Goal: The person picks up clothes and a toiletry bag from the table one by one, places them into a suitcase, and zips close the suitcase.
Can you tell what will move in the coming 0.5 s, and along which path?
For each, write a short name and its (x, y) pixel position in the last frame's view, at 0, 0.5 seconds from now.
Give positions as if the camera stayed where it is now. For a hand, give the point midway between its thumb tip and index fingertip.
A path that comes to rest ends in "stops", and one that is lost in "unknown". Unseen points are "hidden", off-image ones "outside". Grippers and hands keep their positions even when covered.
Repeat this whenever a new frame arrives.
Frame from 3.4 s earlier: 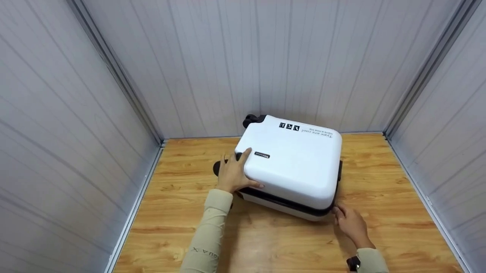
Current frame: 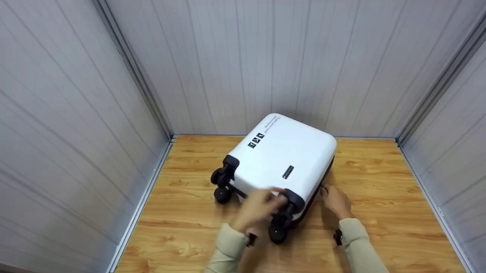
left hand: (280, 188) (238, 179)

